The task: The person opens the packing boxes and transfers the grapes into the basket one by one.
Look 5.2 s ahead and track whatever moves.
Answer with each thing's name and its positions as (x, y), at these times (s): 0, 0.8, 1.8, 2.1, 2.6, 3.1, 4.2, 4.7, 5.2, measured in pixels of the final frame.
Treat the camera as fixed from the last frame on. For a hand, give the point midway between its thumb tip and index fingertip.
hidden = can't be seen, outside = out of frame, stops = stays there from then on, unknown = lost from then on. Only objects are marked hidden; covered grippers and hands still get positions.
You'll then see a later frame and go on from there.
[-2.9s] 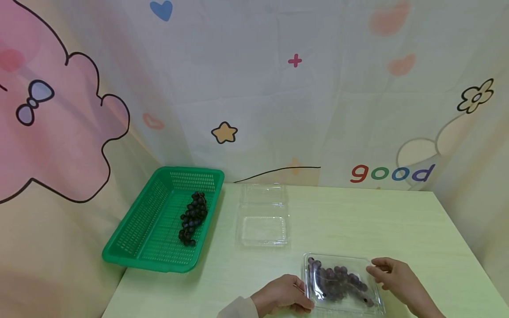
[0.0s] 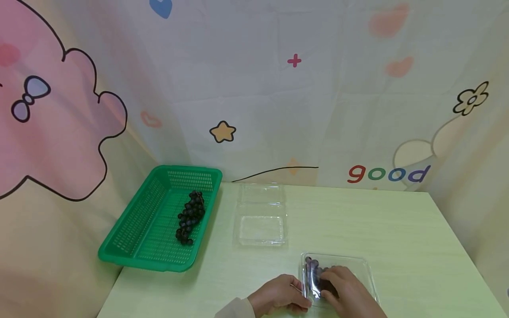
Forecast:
right hand: (318, 278) (310, 281) (302, 293) (304, 294) (304, 293) (305, 292) (306, 290) (306, 287) (311, 282)

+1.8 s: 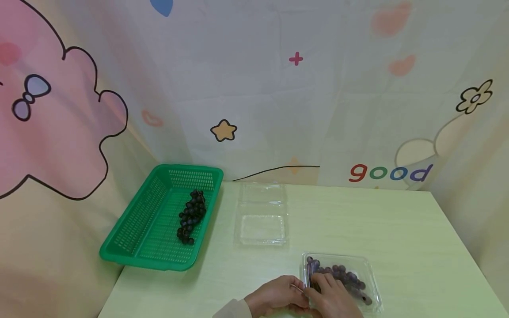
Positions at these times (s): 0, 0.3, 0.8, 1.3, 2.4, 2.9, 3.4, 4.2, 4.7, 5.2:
right hand: (304, 293) (305, 293) (305, 292) (307, 291) (307, 289) (307, 286) (312, 282) (320, 283) (325, 280) (330, 282)

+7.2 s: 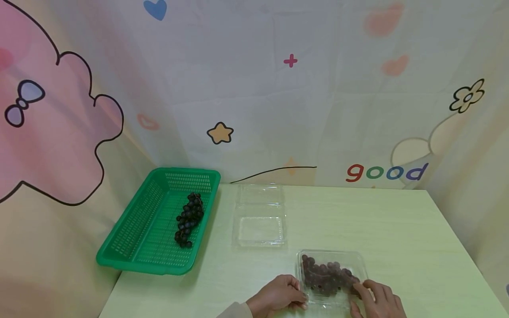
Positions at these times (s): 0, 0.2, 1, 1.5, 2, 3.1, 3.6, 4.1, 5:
right hand: (349, 283) (348, 284) (355, 284) (356, 288) (357, 288) (357, 288) (357, 286) (358, 283) (366, 276)

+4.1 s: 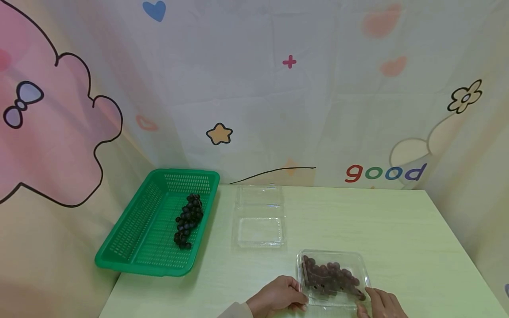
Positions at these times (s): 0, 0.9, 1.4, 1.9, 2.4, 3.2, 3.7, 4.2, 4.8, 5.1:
clear plastic clamshell box of red grapes: (333, 281) (333, 279) (334, 278) (335, 278) (335, 276) (335, 273) (334, 270) (335, 266) stops
right hand: (358, 284) (365, 277) (368, 269) (368, 261) (369, 253) (366, 240) (361, 237) (359, 238) stops

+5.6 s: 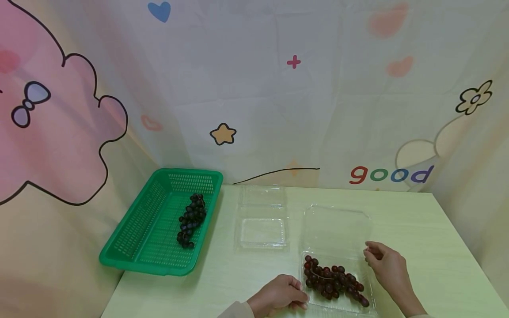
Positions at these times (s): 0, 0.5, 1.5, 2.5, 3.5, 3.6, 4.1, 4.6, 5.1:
right hand: (360, 242) (360, 243) (359, 244) (358, 244) (357, 244) (357, 244) (359, 246) (361, 249) (365, 253)

